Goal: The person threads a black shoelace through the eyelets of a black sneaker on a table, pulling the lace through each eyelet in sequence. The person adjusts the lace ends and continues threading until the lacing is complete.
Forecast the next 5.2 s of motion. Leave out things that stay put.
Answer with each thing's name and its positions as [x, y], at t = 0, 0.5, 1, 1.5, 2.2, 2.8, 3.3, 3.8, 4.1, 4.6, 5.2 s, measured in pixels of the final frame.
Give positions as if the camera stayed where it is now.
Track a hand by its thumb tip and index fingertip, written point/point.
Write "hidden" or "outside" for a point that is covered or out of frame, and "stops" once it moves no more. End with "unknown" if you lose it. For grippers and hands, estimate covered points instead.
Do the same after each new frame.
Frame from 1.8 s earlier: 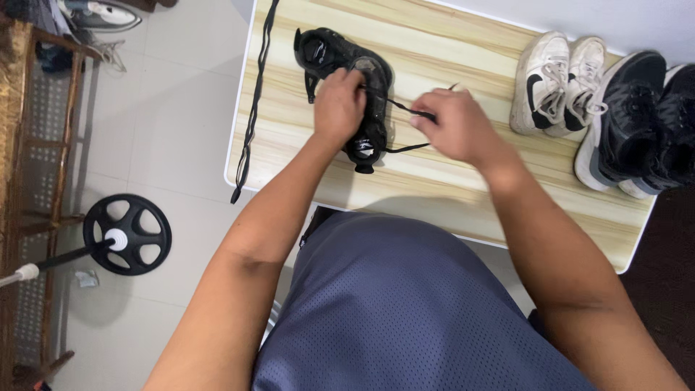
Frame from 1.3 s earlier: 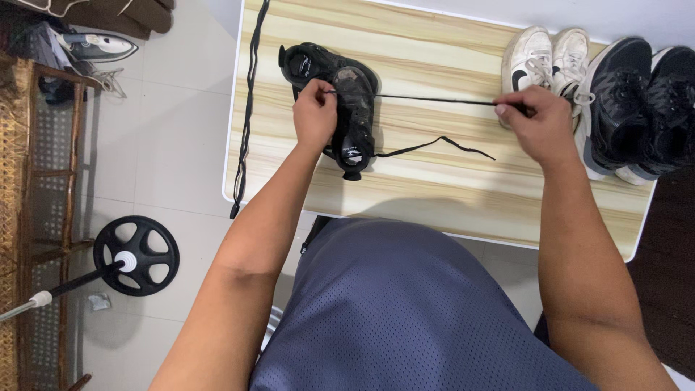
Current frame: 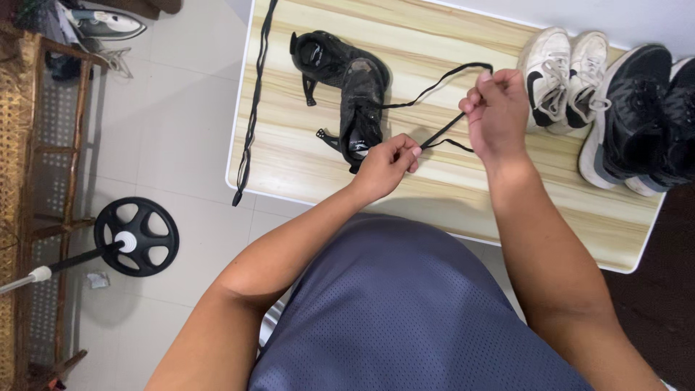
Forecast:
black shoelace: [434, 85] [385, 126] [377, 125] [384, 122] [374, 118] [372, 118] [374, 121] [373, 121] [376, 121] [376, 121] [385, 128]
left hand: [418, 150]/[416, 155] [389, 137]/[388, 144] [381, 146]/[367, 127] [378, 135]/[365, 118] [366, 123]/[364, 111] [367, 120]/[365, 112] [363, 119]/[366, 114] [363, 119]/[365, 113] [370, 117]/[366, 116] [374, 115]/[367, 116] [367, 121]/[365, 112]
right hand: [484, 75]/[493, 76] [400, 145]/[397, 140] [390, 121]/[378, 120] [387, 108]/[388, 105] [376, 102]/[379, 100] [376, 104]/[377, 106] [376, 107]/[378, 106] [376, 105]/[379, 102] [378, 108]/[378, 110] [376, 104]/[379, 102] [379, 110]/[381, 109]

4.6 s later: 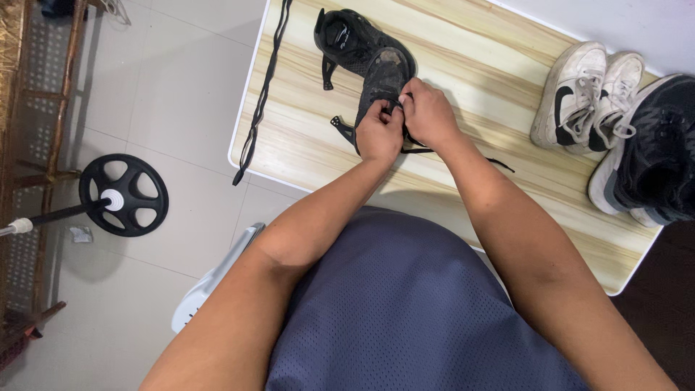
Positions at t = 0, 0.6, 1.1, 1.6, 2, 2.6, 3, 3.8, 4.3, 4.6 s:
black sneaker with scuffed toe: [382, 93] [387, 95] [386, 91] [387, 90] [389, 94] [391, 102] [394, 100] [407, 104] [396, 105] [394, 102]
black shoelace: [400, 115] [408, 124] [402, 122] [399, 116] [404, 117] [405, 115] [408, 121] [368, 138] [356, 130] [395, 115]
left hand: [399, 109]/[390, 107] [392, 113]/[391, 103] [390, 109]/[391, 99] [389, 109]/[391, 96] [392, 109]/[394, 101] [391, 113]/[391, 114] [401, 116]/[395, 116] [292, 211]/[287, 214] [281, 183]/[277, 181] [394, 120]/[381, 106]
right hand: [404, 97]/[407, 95] [405, 104]/[408, 103] [402, 104]/[403, 99] [403, 102]/[403, 98] [401, 104]/[410, 101] [397, 139]/[409, 124] [405, 125]/[414, 117] [425, 106]/[435, 99] [409, 110]/[421, 113] [400, 120]/[418, 112]

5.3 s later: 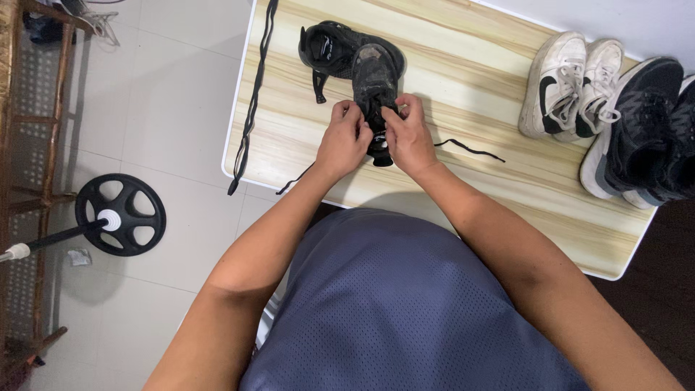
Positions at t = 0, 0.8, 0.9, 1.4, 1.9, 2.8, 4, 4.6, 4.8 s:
black shoelace: [376, 113] [373, 112] [374, 112] [375, 107] [377, 107] [378, 106] [364, 101] [386, 81] [385, 76]
left hand: [365, 125]/[360, 121] [362, 129]/[351, 127] [362, 124]/[352, 122] [356, 121]/[349, 119] [355, 135]/[349, 133] [344, 123]/[341, 124] [312, 130]/[320, 142] [344, 98]/[353, 109] [327, 121]/[336, 126]
right hand: [389, 126]/[382, 111] [386, 128]/[384, 113] [386, 123]/[386, 115] [391, 103]/[398, 102] [401, 115]/[406, 113] [424, 107]/[420, 115] [391, 83]/[395, 78] [416, 14]/[416, 31] [423, 3]/[421, 25]

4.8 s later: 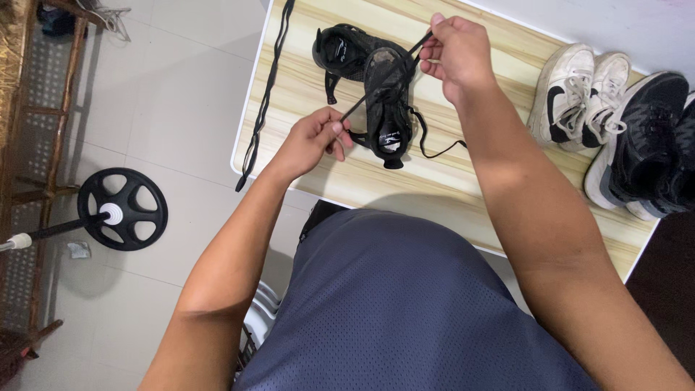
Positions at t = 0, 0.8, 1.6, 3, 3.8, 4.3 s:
black sneaker with scuffed toe: [388, 104] [388, 104] [386, 101] [387, 112] [397, 116] [393, 112]
black shoelace: [397, 83] [373, 107] [375, 111] [389, 117] [415, 116] [408, 117]
left hand: [339, 123]/[347, 129] [355, 107]/[351, 99] [368, 109]/[364, 106] [365, 129]/[369, 97] [400, 66]/[398, 61] [376, 130]/[389, 99]
right hand: [438, 14]/[435, 35] [400, 100]/[397, 103] [380, 124]/[383, 114] [389, 138]/[388, 143] [399, 158]/[400, 155] [401, 157]/[402, 155]

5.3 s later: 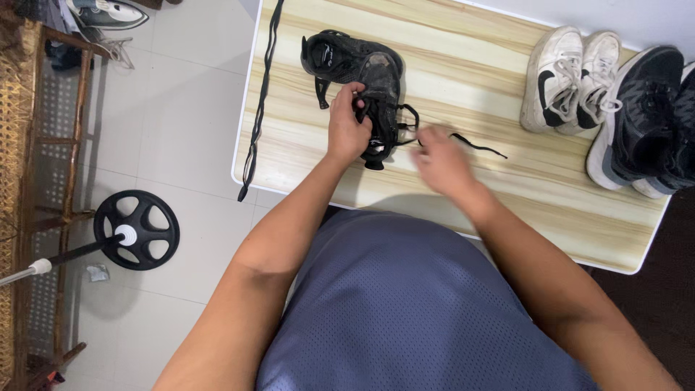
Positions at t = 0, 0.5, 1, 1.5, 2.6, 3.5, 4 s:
black sneaker with scuffed toe: [378, 108] [376, 107] [375, 106] [374, 111] [372, 112] [364, 98] [363, 98]
black shoelace: [399, 119] [390, 112] [384, 135] [381, 125] [396, 112] [383, 100] [382, 101]
left hand: [366, 120]/[362, 88] [360, 117]/[356, 85] [355, 114]/[356, 94] [360, 124]/[359, 111] [358, 123]/[354, 104] [351, 112]/[349, 99] [353, 112]/[346, 105]
right hand: [417, 153]/[420, 141] [386, 142]/[387, 127] [408, 175]/[409, 162] [384, 134]/[389, 127] [370, 141]/[371, 128] [369, 139]/[374, 134] [372, 138]/[379, 135]

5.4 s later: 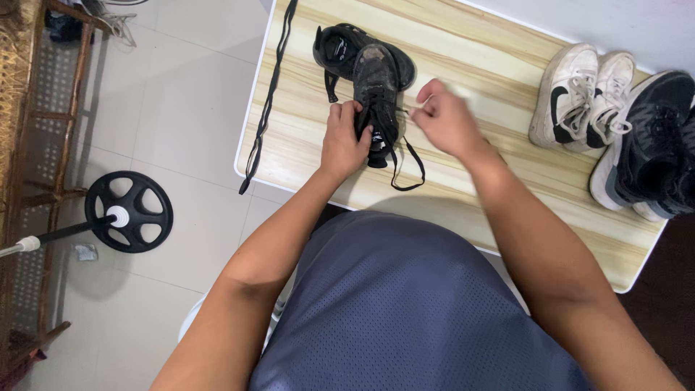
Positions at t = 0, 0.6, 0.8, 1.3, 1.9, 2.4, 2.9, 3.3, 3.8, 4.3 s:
black shoelace: [397, 119] [430, 81] [432, 80] [406, 129] [409, 127] [395, 136] stops
left hand: [368, 127]/[358, 106] [423, 158]/[423, 156] [397, 177]/[393, 180] [410, 168]/[397, 151] [381, 138]/[377, 128] [369, 129]/[371, 106] [369, 114]/[369, 99] [375, 118]/[373, 107] [371, 124]/[376, 105] [373, 113]/[375, 106]
right hand: [414, 111]/[421, 104] [480, 63]/[481, 54] [475, 71]/[477, 61] [415, 147]/[408, 118] [423, 110]/[423, 111] [391, 98]/[394, 96] [392, 102]/[389, 98] [392, 101]/[391, 99] [395, 104]/[389, 97] [391, 98]/[386, 98]

